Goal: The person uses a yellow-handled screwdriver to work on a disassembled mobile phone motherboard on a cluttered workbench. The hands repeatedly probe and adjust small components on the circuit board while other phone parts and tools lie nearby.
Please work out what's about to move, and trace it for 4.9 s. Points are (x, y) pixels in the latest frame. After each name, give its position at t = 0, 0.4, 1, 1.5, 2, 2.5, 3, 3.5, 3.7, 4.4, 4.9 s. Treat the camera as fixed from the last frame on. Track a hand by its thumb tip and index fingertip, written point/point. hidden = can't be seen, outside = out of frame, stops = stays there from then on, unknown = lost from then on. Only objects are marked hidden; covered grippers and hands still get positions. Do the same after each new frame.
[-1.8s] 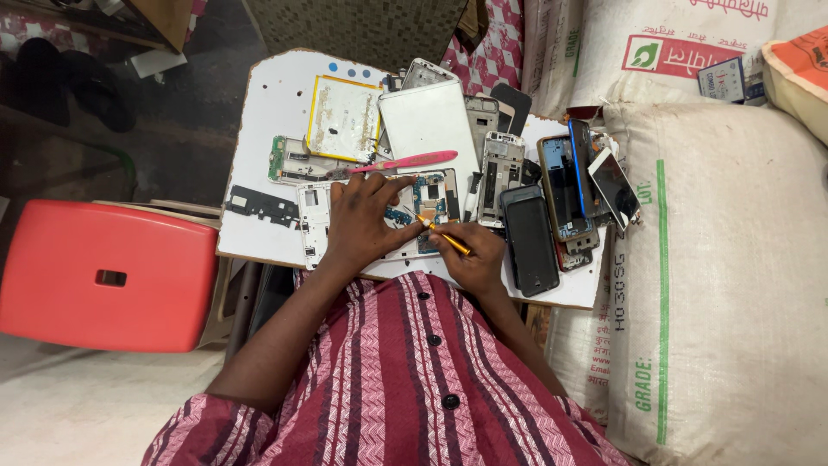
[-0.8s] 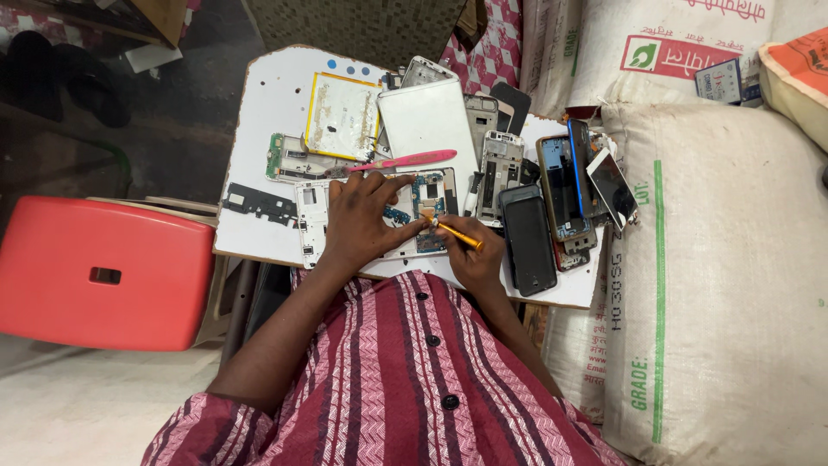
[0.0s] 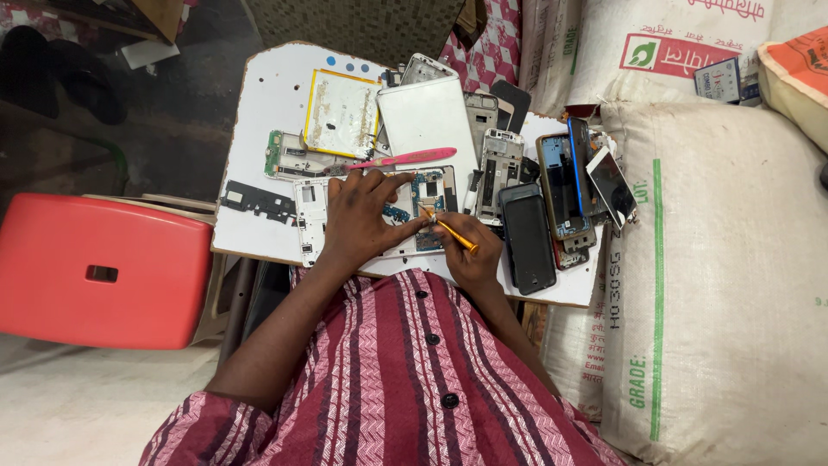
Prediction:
left hand: (426, 222)/(410, 176) (426, 223)/(409, 177) (424, 223)/(410, 177) (422, 223)/(411, 176) (423, 223)/(412, 176) (422, 222)/(411, 175) (424, 223)/(411, 177) (418, 242)/(414, 180) (418, 242)/(415, 180) (421, 238)/(413, 180) (422, 237)/(413, 179)

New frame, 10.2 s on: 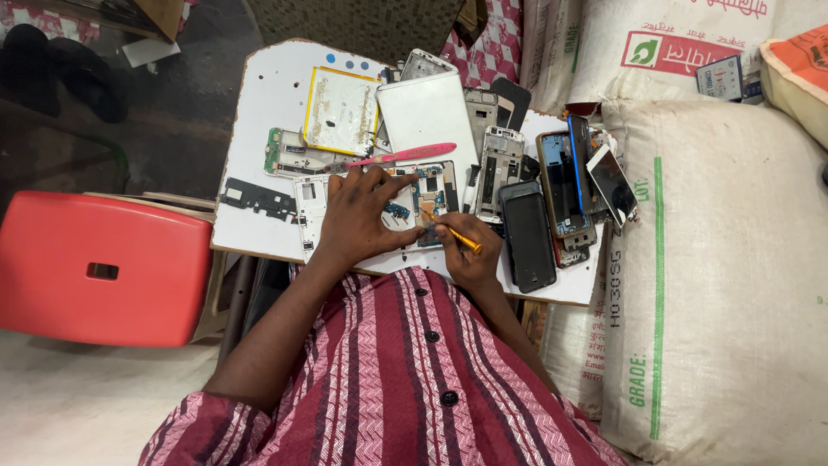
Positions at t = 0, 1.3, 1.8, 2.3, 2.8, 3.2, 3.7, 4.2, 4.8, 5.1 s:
yellow-handled screwdriver: (453, 232) (479, 222) (464, 218) (452, 219) (452, 218) (451, 220) (444, 218) stops
right hand: (440, 225)/(441, 222) (473, 216)/(464, 214) (455, 216)/(452, 206) (443, 220)/(444, 203) (440, 219)/(443, 202) (439, 218)/(441, 199) (435, 217)/(436, 195) stops

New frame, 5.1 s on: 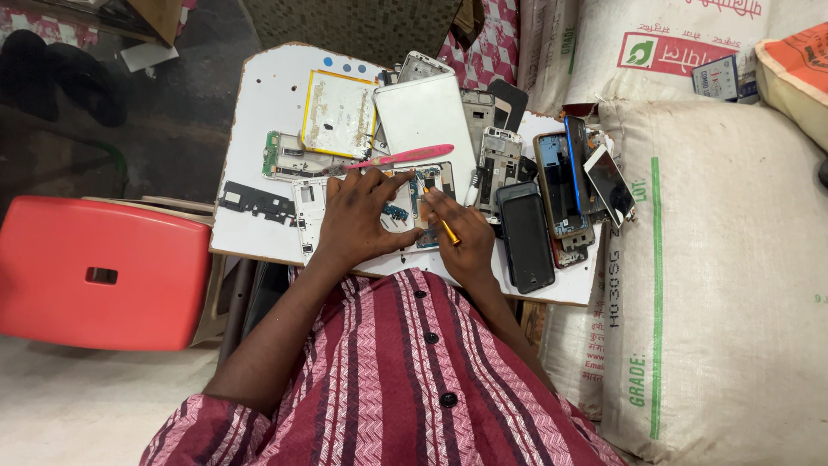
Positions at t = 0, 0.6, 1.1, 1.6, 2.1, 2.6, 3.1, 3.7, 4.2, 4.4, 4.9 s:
yellow-handled screwdriver: (440, 217) (443, 215) (445, 216) (445, 215) (444, 216) (442, 217) (443, 220) (444, 224) (457, 226) stops
right hand: (434, 215)/(433, 194) (435, 216)/(434, 195) (436, 215)/(434, 197) (440, 215)/(437, 197) (438, 217)/(434, 200) (439, 219)/(431, 203) (432, 222)/(428, 210) (441, 227)/(436, 219) (456, 227)/(448, 219) (450, 228)/(443, 219) (445, 223)/(441, 216)

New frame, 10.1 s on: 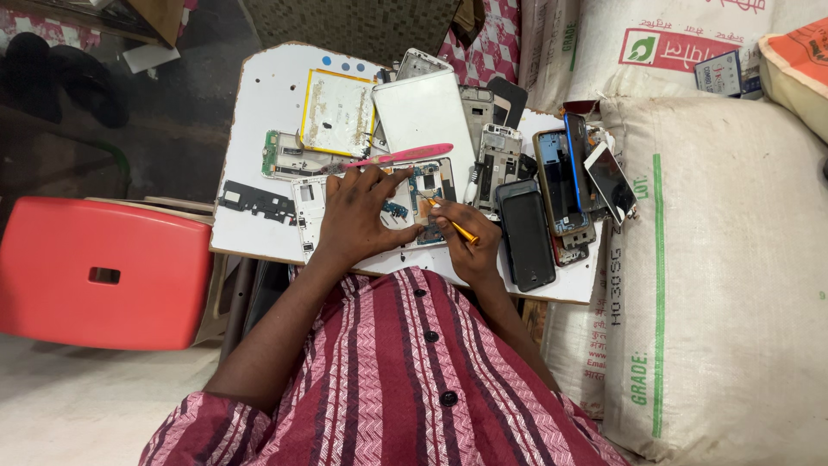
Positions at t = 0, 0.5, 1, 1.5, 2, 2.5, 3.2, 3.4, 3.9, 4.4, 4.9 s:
yellow-handled screwdriver: (449, 219) (470, 214) (476, 217) (474, 217) (473, 215) (471, 212) (461, 213) stops
right hand: (439, 218)/(437, 208) (467, 211)/(458, 205) (473, 210)/(463, 204) (472, 211)/(463, 207) (470, 210)/(463, 204) (466, 210)/(458, 203) (449, 214)/(449, 204) stops

